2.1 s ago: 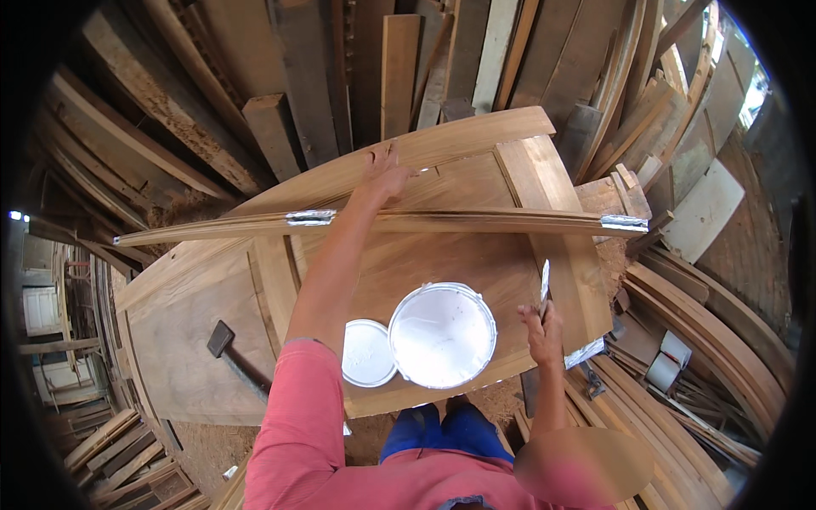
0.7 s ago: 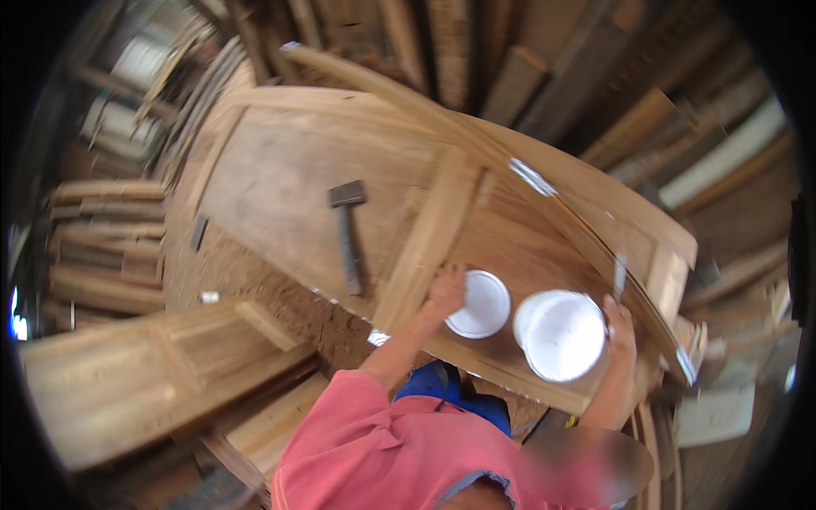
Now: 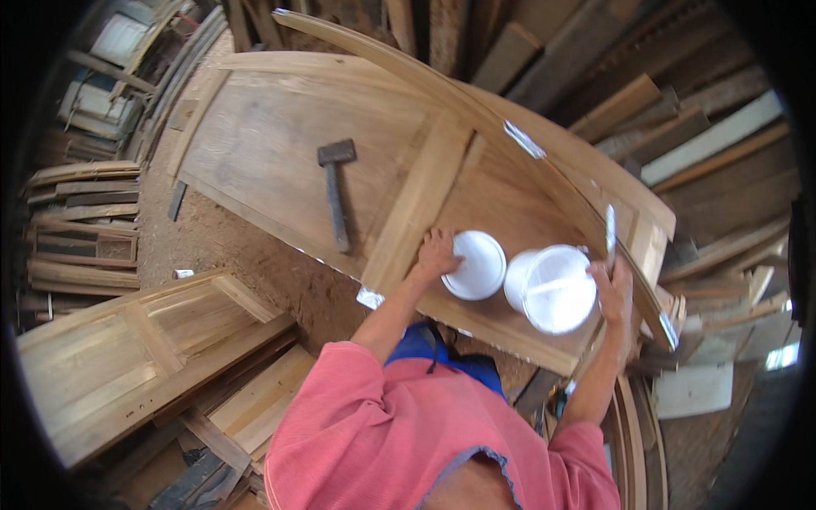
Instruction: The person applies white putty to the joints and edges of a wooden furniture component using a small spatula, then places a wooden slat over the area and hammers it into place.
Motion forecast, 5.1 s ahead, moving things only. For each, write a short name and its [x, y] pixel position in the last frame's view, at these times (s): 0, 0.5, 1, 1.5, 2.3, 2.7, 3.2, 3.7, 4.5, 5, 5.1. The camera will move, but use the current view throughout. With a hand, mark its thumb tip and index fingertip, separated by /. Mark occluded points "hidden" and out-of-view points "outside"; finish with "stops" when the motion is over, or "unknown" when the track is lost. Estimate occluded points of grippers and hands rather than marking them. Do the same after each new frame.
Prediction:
white glue bucket with red label: [553, 288] [550, 289] [546, 294] [395, 252] [243, 143] [251, 142] stops
round white bucket lid: [473, 265] [472, 270] [435, 272] [257, 281] [181, 272] [182, 212] [208, 143] [215, 146] stops
small glue-coated spatula: [611, 240] [619, 246] [603, 238] [443, 98] [225, 81] [246, 71] [254, 131] [255, 135] [224, 212] [265, 274] [270, 273]
left hand: [460, 259]/[449, 231] [464, 254]/[445, 236] [409, 256]/[412, 251] [249, 290]/[252, 282] [183, 288]/[185, 283] [180, 226]/[183, 221] [206, 147]/[210, 146] [205, 155]/[210, 151] [202, 154]/[208, 149] [193, 162]/[198, 152] [190, 162]/[196, 152]
right hand: [593, 266]/[599, 270] [599, 260]/[602, 275] [584, 264]/[589, 278] [420, 143]/[431, 176] [223, 102]/[233, 103] [236, 90]/[263, 82] [252, 133]/[260, 132] [252, 139]/[261, 138] [218, 227]/[225, 224] [257, 278]/[263, 275] [262, 277]/[268, 273]

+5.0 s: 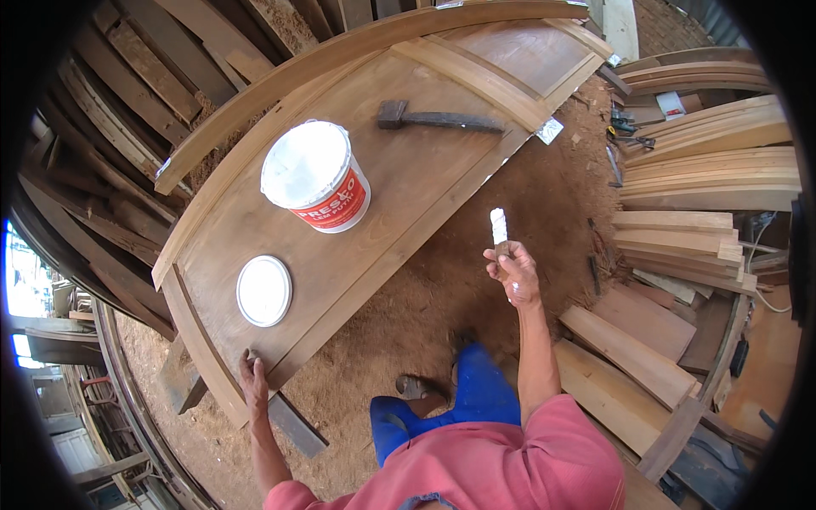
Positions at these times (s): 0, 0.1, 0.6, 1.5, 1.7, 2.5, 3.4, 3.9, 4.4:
small glue-coated spatula: [501, 238] [499, 238] [464, 208] [475, 183] [492, 176] [441, 214] [409, 241] [391, 256] [429, 238]
left hand: [257, 359]/[248, 350] [255, 363]/[245, 351] [245, 373]/[236, 352] [241, 380]/[229, 353] [242, 377]/[232, 351] [247, 380]/[238, 353] [242, 387]/[240, 359] [325, 462]/[295, 454] [298, 456]/[271, 450]
right hand: [503, 255]/[500, 247] [501, 253]/[496, 246] [469, 219]/[463, 213] [481, 191]/[476, 187] [491, 186]/[486, 181] [444, 227]/[440, 220] [415, 254]/[412, 245] [396, 271]/[396, 260] [431, 249]/[424, 244]

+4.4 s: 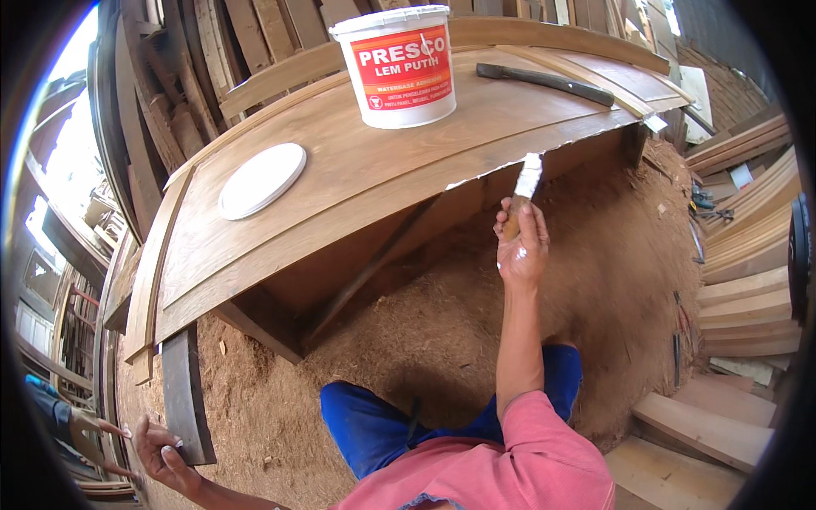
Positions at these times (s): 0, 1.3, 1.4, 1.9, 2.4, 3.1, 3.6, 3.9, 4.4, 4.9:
small glue-coated spatula: [524, 191] [412, 231] [450, 216] [369, 251] [341, 267] [492, 206] [539, 188] [537, 181] [553, 173] [486, 218]
left hand: [164, 447]/[140, 412] [167, 461]/[141, 418] [167, 462]/[141, 420] [169, 465]/[143, 421] [172, 468]/[147, 424] [162, 461]/[141, 421] [152, 455]/[134, 414] stops
right hand: [524, 210]/[515, 203] [417, 254]/[428, 239] [440, 245]/[449, 231] [371, 273]/[384, 257] [358, 290]/[359, 273] [491, 227]/[483, 218] [540, 205]/[532, 199] [542, 199]/[539, 191] [554, 190]/[548, 183] [491, 235]/[484, 231]

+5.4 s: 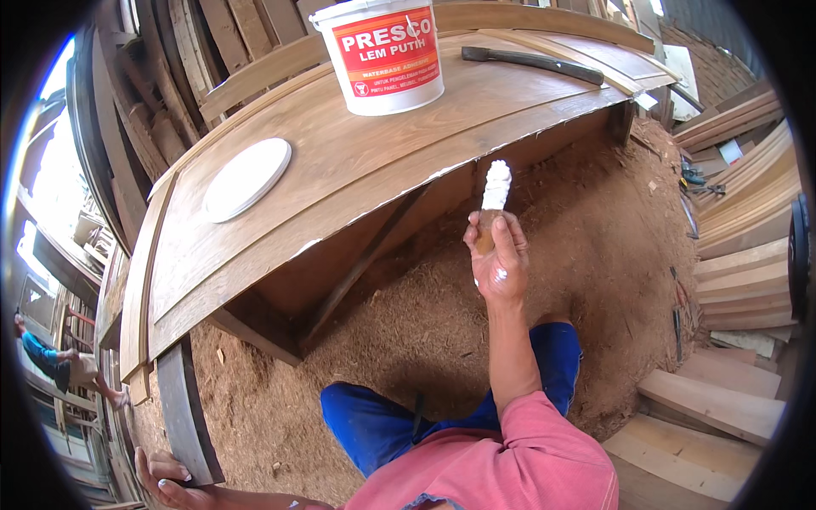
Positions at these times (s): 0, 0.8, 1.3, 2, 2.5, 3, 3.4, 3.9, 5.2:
small glue-coated spatula: [493, 201] [309, 273] [337, 251] [252, 308] [250, 318] [324, 263] [333, 259] [218, 315] [150, 348]
left hand: [157, 482]/[134, 443] [177, 509]/[147, 465] outside/[148, 472] outside/[155, 476] outside/[154, 481] outside/[156, 481] outside/[152, 481] outside/[157, 482] [176, 503]/[165, 479]
right hand: [498, 220]/[485, 215] [323, 298]/[329, 277] [340, 284]/[348, 265] [266, 326]/[277, 310] [268, 335]/[273, 318] [333, 298]/[334, 278] [341, 296]/[338, 278] [243, 313]/[222, 297] [156, 329]/[147, 329]

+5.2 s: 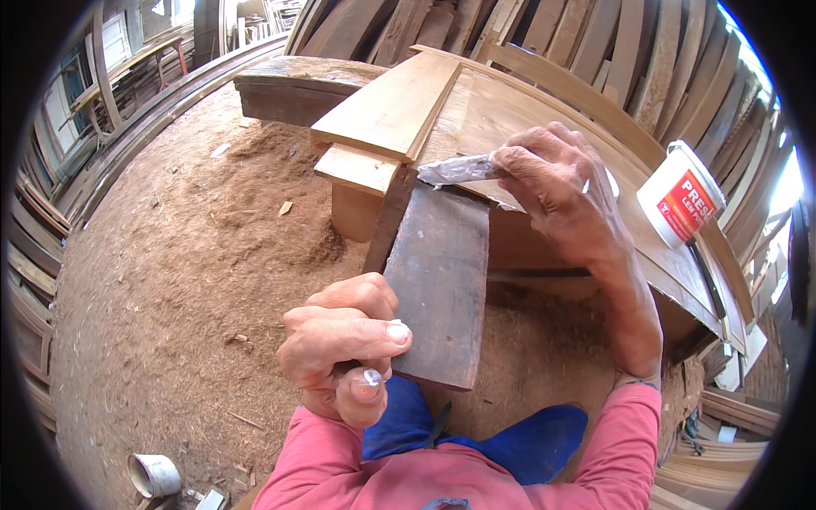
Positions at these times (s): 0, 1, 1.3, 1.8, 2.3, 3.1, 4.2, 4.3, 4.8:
small glue-coated spatula: [464, 170] [543, 220] [557, 222] [605, 252] [576, 222] [484, 159] [524, 194] [510, 192] [522, 199]
left hand: [372, 387]/[394, 333] [362, 402]/[387, 330] [363, 407]/[383, 328] [357, 397]/[375, 327] [359, 394]/[376, 329] [384, 396]/[401, 338] unknown
right hand: [514, 176]/[511, 165] [582, 231]/[582, 224] [599, 229]/[596, 221] [636, 260]/[635, 256] [613, 230]/[612, 222] [536, 168]/[530, 147] [566, 207]/[566, 196] [555, 202]/[555, 191] [565, 209]/[566, 199]

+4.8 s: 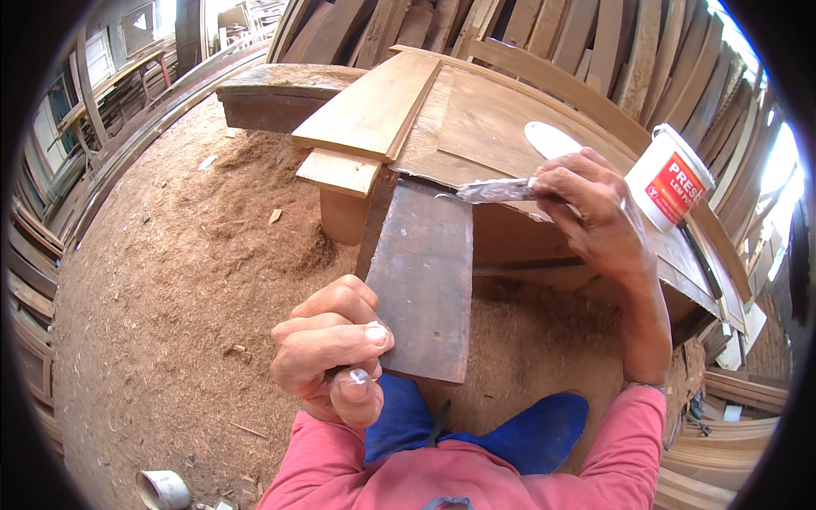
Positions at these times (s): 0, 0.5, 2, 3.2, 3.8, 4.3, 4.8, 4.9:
small glue-coated spatula: [504, 191] [558, 204] [623, 286] [537, 257] [572, 242] [639, 304] [568, 300] [554, 308]
left hand: [360, 383]/[372, 334] [351, 397]/[364, 332] [299, 377]/[324, 333] [332, 383]/[354, 337] [337, 379]/[358, 339] [254, 342]/[274, 323] [229, 373]/[226, 363] [198, 390]/[211, 370]
right hand: [548, 199]/[548, 187] [598, 226]/[595, 212] [623, 306]/[617, 300] [553, 275]/[543, 270] [586, 265]/[580, 259] [634, 317]/[627, 311] [581, 308]/[576, 305] [572, 312]/[568, 310]

